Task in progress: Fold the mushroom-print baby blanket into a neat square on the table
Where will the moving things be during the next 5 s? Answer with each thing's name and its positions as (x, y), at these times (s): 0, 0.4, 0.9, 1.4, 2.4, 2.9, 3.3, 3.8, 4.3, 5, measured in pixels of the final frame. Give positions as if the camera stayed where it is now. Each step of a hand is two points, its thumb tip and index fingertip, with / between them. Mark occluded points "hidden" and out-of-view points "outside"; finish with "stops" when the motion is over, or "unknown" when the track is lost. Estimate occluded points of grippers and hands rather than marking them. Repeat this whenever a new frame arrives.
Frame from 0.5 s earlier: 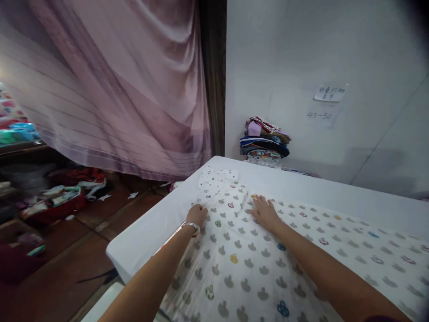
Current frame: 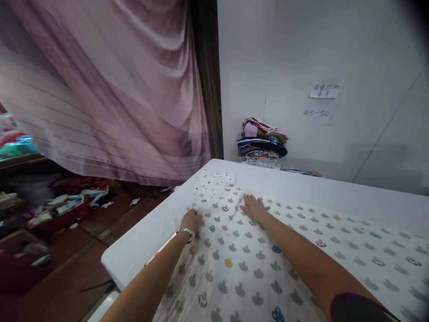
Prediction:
white mushroom-print baby blanket: (288, 257) (290, 252) (296, 260) (300, 266) (271, 267) (263, 270) (266, 268) (265, 273) (264, 273) (266, 270)
left hand: (199, 216)/(199, 219) (200, 215)/(200, 218) (199, 214)/(200, 217) (201, 215)/(201, 217) (206, 214)/(207, 217) (190, 241)/(187, 260) unknown
right hand: (242, 205)/(245, 196) (243, 201)/(247, 193) (271, 213)/(276, 203) (285, 219)/(290, 208) (211, 210)/(205, 211) (215, 207)/(210, 210) (217, 208)/(210, 212) (215, 210)/(208, 212) (213, 210)/(206, 212) (213, 214)/(203, 213)

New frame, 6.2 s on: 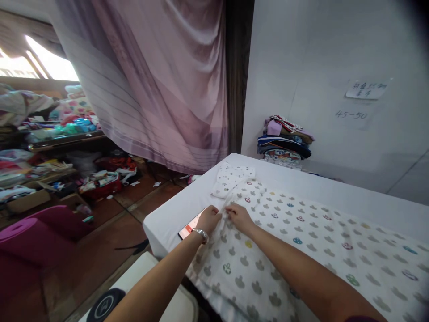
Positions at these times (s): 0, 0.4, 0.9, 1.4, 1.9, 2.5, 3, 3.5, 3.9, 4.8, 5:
white mushroom-print baby blanket: (295, 246) (292, 241) (287, 252) (289, 249) (291, 248) outside outside outside outside outside outside
left hand: (221, 214)/(219, 214) (218, 214)/(219, 210) (219, 218)/(223, 215) (219, 218)/(221, 210) (220, 216)/(219, 216) (239, 250)/(242, 248) (346, 305)/(355, 304) unknown
right hand: (230, 209)/(224, 209) (240, 208)/(237, 209) (237, 197)/(232, 197) (248, 193)/(242, 189) (255, 181)/(252, 181) (277, 192)/(273, 191) (335, 199)/(328, 197) outside outside unknown

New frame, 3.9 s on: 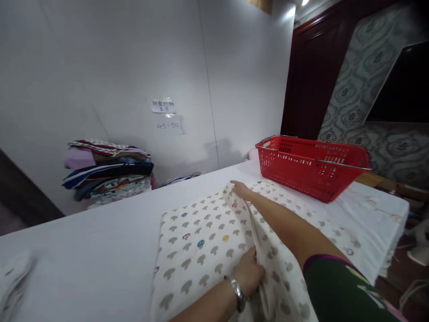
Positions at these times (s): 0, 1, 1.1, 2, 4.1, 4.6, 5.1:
white mushroom-print baby blanket: (231, 241) (260, 247) (260, 251) (263, 257) hidden outside (126, 235)
left hand: (264, 274)/(268, 255) (189, 274)/(184, 268) (202, 281)/(196, 277) outside/(222, 315) unknown
right hand: (233, 189)/(229, 181) (306, 203)/(308, 200) (328, 217)/(331, 215) (346, 236)/(348, 228) unknown

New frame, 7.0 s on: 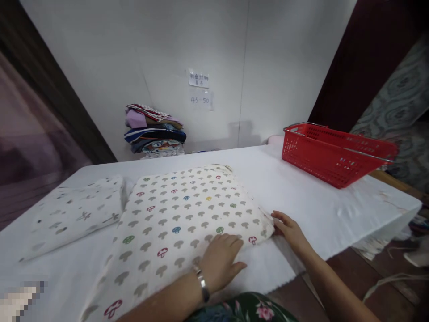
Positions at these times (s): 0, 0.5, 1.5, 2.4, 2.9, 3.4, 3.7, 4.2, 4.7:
left hand: (243, 264)/(243, 245) (259, 228)/(257, 231) (267, 229)/(268, 231) unknown
right hand: (274, 220)/(272, 214) (277, 224)/(276, 218) (274, 220)/(273, 213) (267, 219)/(267, 214) (272, 226)/(269, 219) (253, 201)/(252, 204) stops

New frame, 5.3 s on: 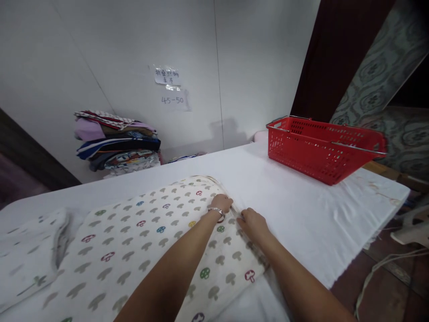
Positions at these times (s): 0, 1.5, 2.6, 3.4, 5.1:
white mushroom-print baby blanket: (163, 246) (167, 241) (167, 253) (161, 269) (174, 252)
right hand: (240, 218)/(242, 220) (244, 215)/(243, 217) (244, 217)/(244, 214) (248, 230)/(252, 220) (217, 168)/(220, 169)

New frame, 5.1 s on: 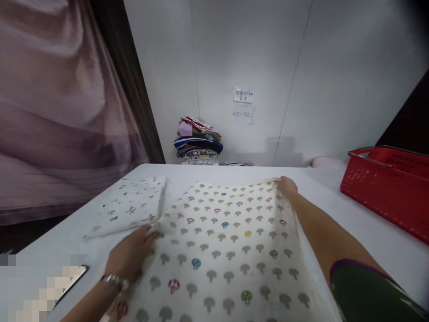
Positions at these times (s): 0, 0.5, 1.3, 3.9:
white mushroom-print baby blanket: (221, 243) (246, 214) (240, 210) (224, 226)
right hand: (278, 181)/(279, 184) (306, 197)/(314, 195) (303, 202)/(312, 198) (299, 233)/(303, 234)

